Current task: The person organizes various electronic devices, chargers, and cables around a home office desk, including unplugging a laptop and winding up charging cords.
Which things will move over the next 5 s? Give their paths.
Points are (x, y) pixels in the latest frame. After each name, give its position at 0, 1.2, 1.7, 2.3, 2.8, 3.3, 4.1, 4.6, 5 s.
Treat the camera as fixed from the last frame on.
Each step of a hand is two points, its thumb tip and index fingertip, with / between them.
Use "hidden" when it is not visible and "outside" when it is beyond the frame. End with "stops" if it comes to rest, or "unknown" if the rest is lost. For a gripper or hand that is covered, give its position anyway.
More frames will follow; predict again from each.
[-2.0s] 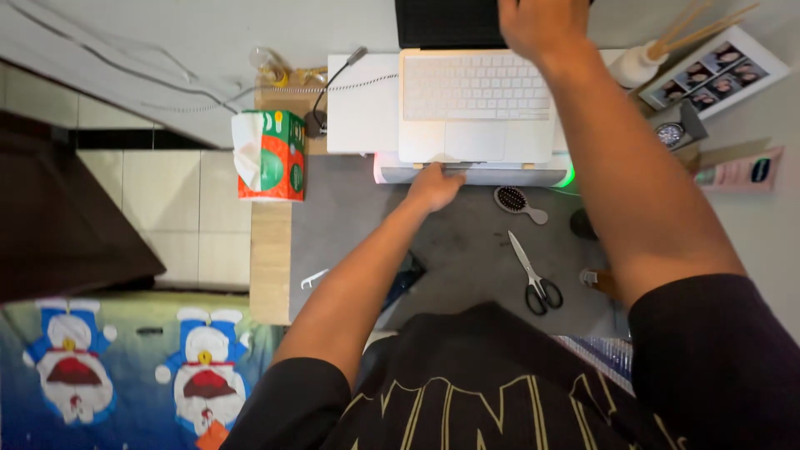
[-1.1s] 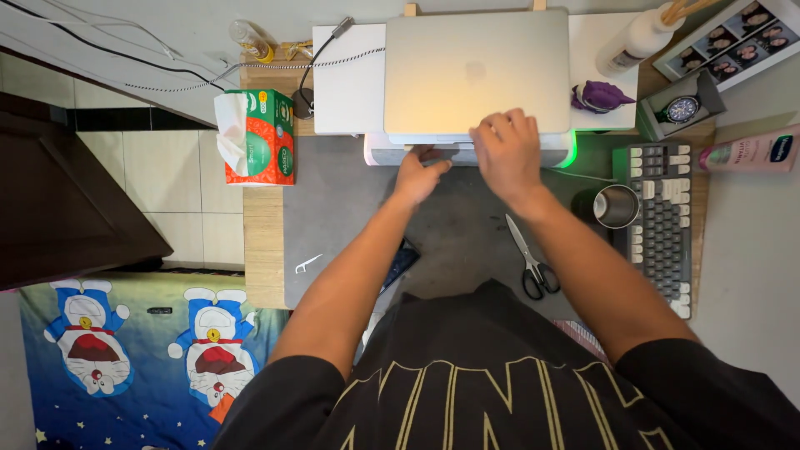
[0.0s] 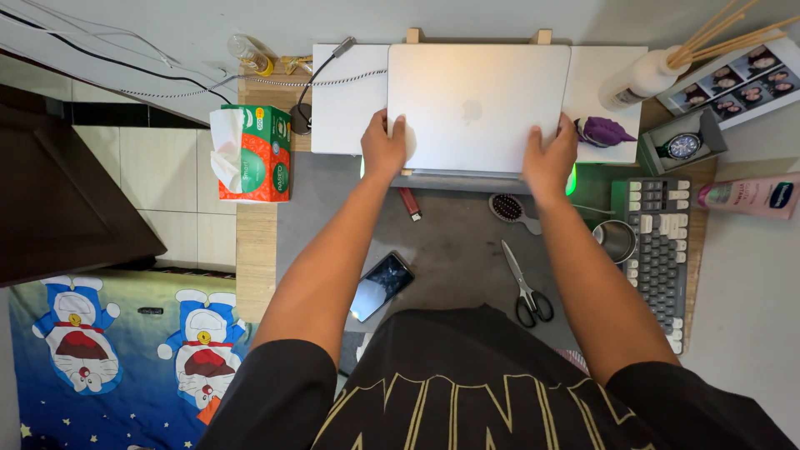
silver laptop: (475, 109) (275, 377) outside (177, 410) (191, 364) (173, 379) stops
left hand: (402, 117)/(390, 110) outside/(213, 447) outside outside (188, 398)/(185, 400) (188, 403)/(176, 405) outside (249, 442)/(251, 428) (256, 437)/(259, 422)
right hand: (535, 128)/(561, 109) (324, 347)/(323, 324) outside/(190, 431) (184, 376)/(181, 363) (192, 344)/(190, 333) (197, 357)/(185, 349) (153, 440)/(137, 423) (306, 426)/(306, 406) (308, 433)/(309, 412)

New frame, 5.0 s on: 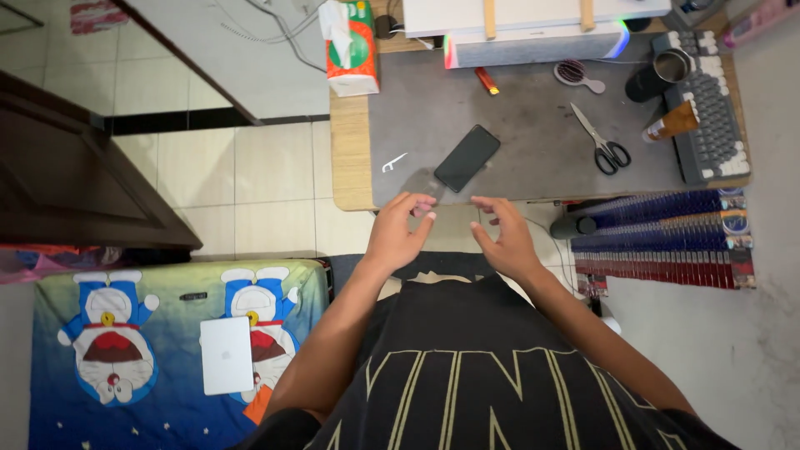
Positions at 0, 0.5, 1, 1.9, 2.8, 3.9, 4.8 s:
dark brown wooden door: (75, 175) (75, 175) (75, 175) outside outside (201, 69) (201, 69)
left hand: (431, 216)/(431, 203) (266, 257)/(261, 244) (48, 312)/(34, 306) outside outside (49, 166)/(40, 162) (107, 176)/(90, 172)
right hand: (472, 226)/(473, 200) (318, 233)/(304, 210) (92, 275)/(60, 264) outside outside (70, 153)/(69, 152) (104, 170)/(97, 163)

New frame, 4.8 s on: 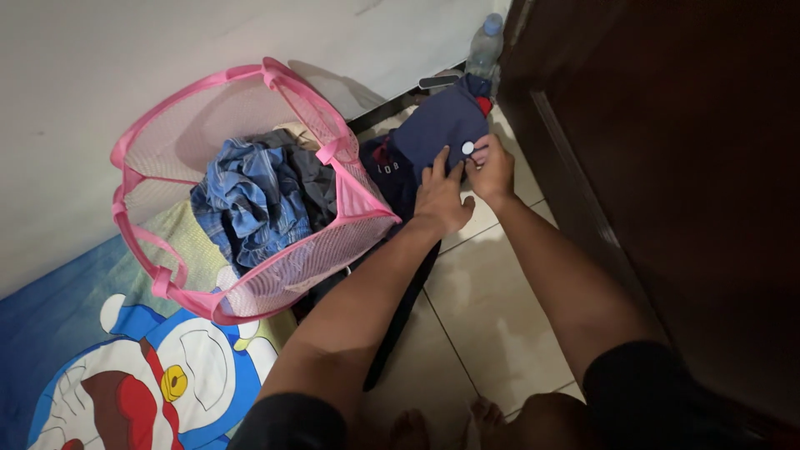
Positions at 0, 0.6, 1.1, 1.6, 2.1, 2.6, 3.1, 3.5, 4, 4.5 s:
small round black wall hook: (469, 149) (537, 176) hidden hidden hidden hidden hidden hidden hidden hidden
left hand: (470, 204)/(461, 162) (526, 190)/(537, 153) unknown
right hand: (467, 160)/(477, 146) (542, 190)/(544, 179) unknown

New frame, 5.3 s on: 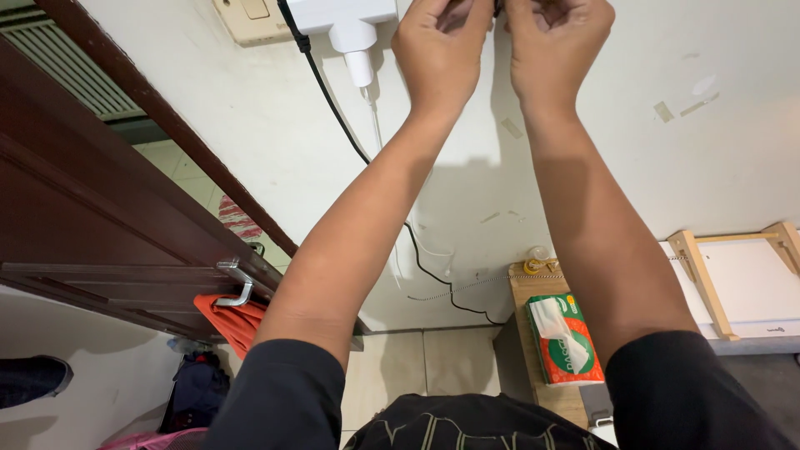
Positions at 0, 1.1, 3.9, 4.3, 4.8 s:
left hand: outside outside outside outside outside/(476, 18)
right hand: outside/(517, 4) outside/(526, 5) outside outside unknown

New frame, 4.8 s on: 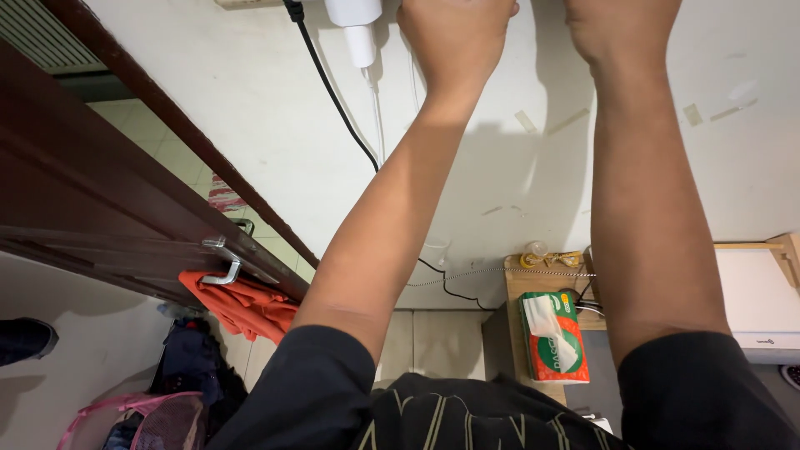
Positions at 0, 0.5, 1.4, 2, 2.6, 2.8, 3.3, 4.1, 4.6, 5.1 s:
white charging cable: (414, 81) (414, 81) (471, 160) (594, 107) (543, 116) (540, 125) (523, 105) (534, 117) (551, 45) hidden
left hand: outside (509, 46)/(498, 65) (477, 157)/(479, 95) (532, 84)/(519, 29) (509, 163)/(514, 129) (508, 191)/(510, 152) (486, 155)/(499, 124) (461, 176)/(465, 158) (471, 128)/(469, 119) (485, 45)/(493, 22)

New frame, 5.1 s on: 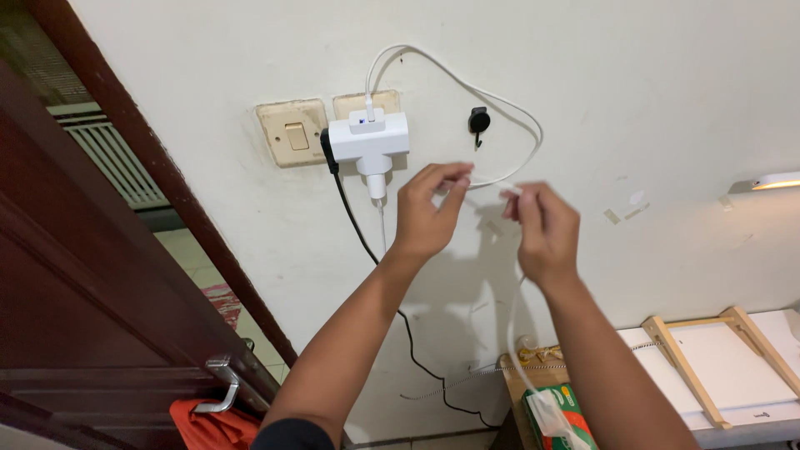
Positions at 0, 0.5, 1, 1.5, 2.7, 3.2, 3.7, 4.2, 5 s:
white charging cable: (506, 175) (496, 158) (496, 173) (511, 173) (464, 205) hidden hidden hidden hidden
black-and-white braided cable: (538, 363) (538, 363) (538, 363) (538, 363) (538, 363) (538, 363) (538, 363) (634, 325) (677, 304)
left hand: (465, 180)/(468, 166) (463, 148)/(461, 141) (453, 179)/(456, 156) (454, 177)/(452, 150) (438, 224)/(435, 220) (441, 321)/(437, 304) (463, 382)/(466, 373) (601, 366)/(603, 358) (629, 351)/(626, 347)
right hand: (524, 194)/(508, 201) (507, 156)/(508, 160) (503, 182)/(513, 174) (523, 194)/(533, 188) (465, 247)/(511, 196) (454, 336)/(468, 327) (478, 391)/(478, 388) (625, 383)/(618, 380) (647, 345)/(645, 350)

